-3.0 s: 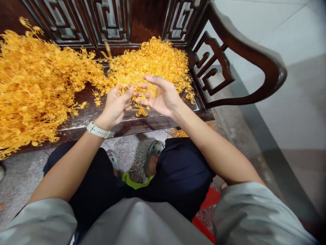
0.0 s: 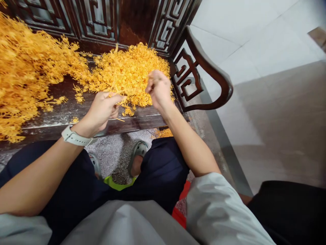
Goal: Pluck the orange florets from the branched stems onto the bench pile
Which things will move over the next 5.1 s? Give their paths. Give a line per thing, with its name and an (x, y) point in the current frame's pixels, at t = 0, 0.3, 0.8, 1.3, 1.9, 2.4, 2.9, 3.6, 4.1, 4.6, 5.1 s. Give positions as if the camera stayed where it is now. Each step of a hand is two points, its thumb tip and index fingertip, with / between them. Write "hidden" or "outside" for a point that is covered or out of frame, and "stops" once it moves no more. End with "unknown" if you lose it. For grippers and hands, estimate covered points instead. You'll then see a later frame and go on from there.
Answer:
branched orange floret stem: (115, 92) (102, 87) (109, 96) (100, 87) (102, 90) (94, 88) (64, 73) (101, 95) (97, 94) (104, 108) (219, 84)
left hand: (127, 100)/(110, 105) (123, 94)/(106, 101) (130, 98)/(123, 99) (116, 87)/(104, 95) (124, 85)/(114, 94) (118, 91)/(103, 96) (105, 97)/(89, 95) (123, 107)/(116, 115) (117, 106)/(116, 105) (104, 95)/(117, 100) (94, 162)/(95, 144)
right hand: (157, 62)/(154, 75) (156, 76)/(158, 73) (123, 93)/(127, 96) (141, 82)/(147, 85) (146, 78)/(145, 74) (123, 106)/(117, 114) (129, 90)/(133, 72) (128, 81)/(132, 96) (152, 75)/(151, 73) (121, 118)/(129, 114) (298, 202)/(252, 162)

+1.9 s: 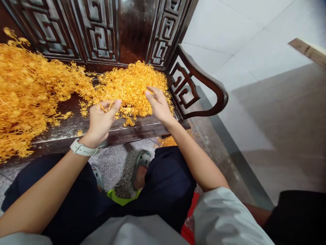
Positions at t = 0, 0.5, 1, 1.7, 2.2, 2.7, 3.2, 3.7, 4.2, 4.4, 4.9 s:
branched orange floret stem: (104, 105) (98, 103) (73, 93) (103, 109) (100, 109) (106, 120) (199, 99) (179, 156) hidden hidden hidden
left hand: (124, 99)/(116, 107) (118, 105)/(105, 110) (107, 111)/(93, 110) (123, 119)/(117, 126) (118, 118)/(117, 116) (106, 109)/(118, 113) (95, 172)/(97, 155) (103, 147)/(100, 138) (79, 128)/(78, 125) (77, 124)/(79, 120) (72, 120)/(74, 115)
right hand: (144, 91)/(144, 87) (123, 118)/(118, 126) (129, 103)/(131, 88) (126, 96)/(132, 108) (149, 88)/(148, 86) (121, 129)/(129, 125) (287, 208)/(244, 169) (165, 159)/(160, 160) (121, 147)/(120, 149) (94, 140)/(90, 138) (75, 101)/(78, 97)

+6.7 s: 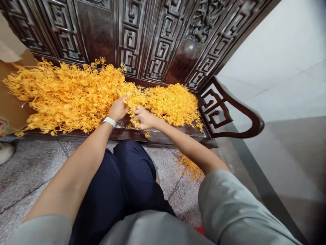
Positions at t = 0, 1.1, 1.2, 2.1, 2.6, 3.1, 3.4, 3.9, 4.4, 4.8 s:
bushy orange floret stem: hidden hidden hidden (220, 76) (249, 92) (203, 118) (184, 114) (174, 112) (175, 116) (180, 117)
left hand: (128, 106)/(129, 95) (125, 101)/(121, 106) (122, 101)/(119, 106) unknown
right hand: (139, 124)/(142, 123) (171, 88)/(170, 93) (178, 87)/(174, 93) (247, 70)/(237, 77) (313, 72)/(280, 87) (263, 98)/(233, 108) (247, 100)/(227, 107) (217, 110)/(211, 115) (233, 105)/(226, 115) (233, 100)/(224, 111)

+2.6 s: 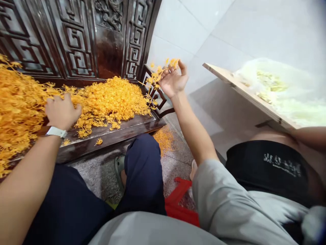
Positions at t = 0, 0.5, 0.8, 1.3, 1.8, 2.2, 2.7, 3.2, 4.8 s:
bushy orange floret stem: (159, 78) (132, 110) (118, 111) (111, 111) (113, 115) (115, 114) (110, 115) (95, 124) (90, 131)
left hand: (81, 106)/(69, 99) (128, 101)/(128, 112) (114, 100)/(114, 108) (106, 107)/(111, 108) (105, 110)/(107, 115) (107, 113)/(109, 119) (99, 118)/(101, 124) (76, 128)/(77, 135) (91, 113)/(91, 122)
right hand: (182, 57)/(172, 70) (161, 81)/(149, 94) (156, 85)/(147, 94) (140, 98)/(141, 104) (150, 91)/(149, 101) (150, 87)/(149, 98) (123, 91)/(124, 97) (128, 101)/(130, 105) (108, 104)/(118, 110)

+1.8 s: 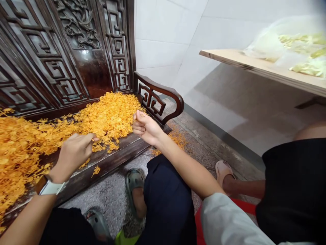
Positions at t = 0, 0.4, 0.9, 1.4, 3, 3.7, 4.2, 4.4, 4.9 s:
bushy orange floret stem: (101, 142) (101, 143) (94, 146) (78, 161) (71, 173) (80, 174) (69, 168) (64, 165) (100, 152)
left hand: (90, 140)/(94, 144) (89, 145)/(94, 150) (79, 155)/(83, 161) (52, 175)/(55, 183) (71, 150)/(71, 161) (88, 153)/(80, 167) unknown
right hand: (132, 109)/(136, 119) (133, 102)/(136, 114) (109, 111)/(111, 117) (121, 117)/(124, 121) (87, 135)/(102, 137) (102, 118)/(114, 127) (136, 111)/(136, 117) (116, 112)/(118, 114) (104, 100)/(100, 110)

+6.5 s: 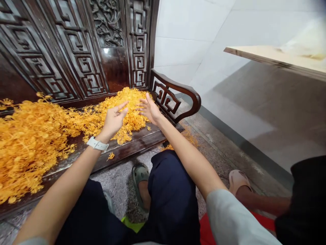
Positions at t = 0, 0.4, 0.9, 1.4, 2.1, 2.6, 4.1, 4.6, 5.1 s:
bushy orange floret stem: (124, 124) (126, 131) (129, 140) (116, 145) (104, 142) (91, 151) (104, 139) (104, 141) (102, 142)
left hand: (131, 108)/(129, 104) (132, 119)/(132, 120) (141, 121)/(133, 130) (131, 128)/(121, 138) (117, 124)/(105, 133) (102, 138)/(91, 151) (111, 125)/(98, 136) stops
right hand: (144, 93)/(140, 100) (130, 113)/(135, 110) (147, 104)/(146, 104) (152, 98)/(153, 99) (109, 93)/(115, 103) (146, 97)/(146, 106) (104, 114)/(114, 118) (110, 102)/(115, 112) (106, 107)/(122, 114)

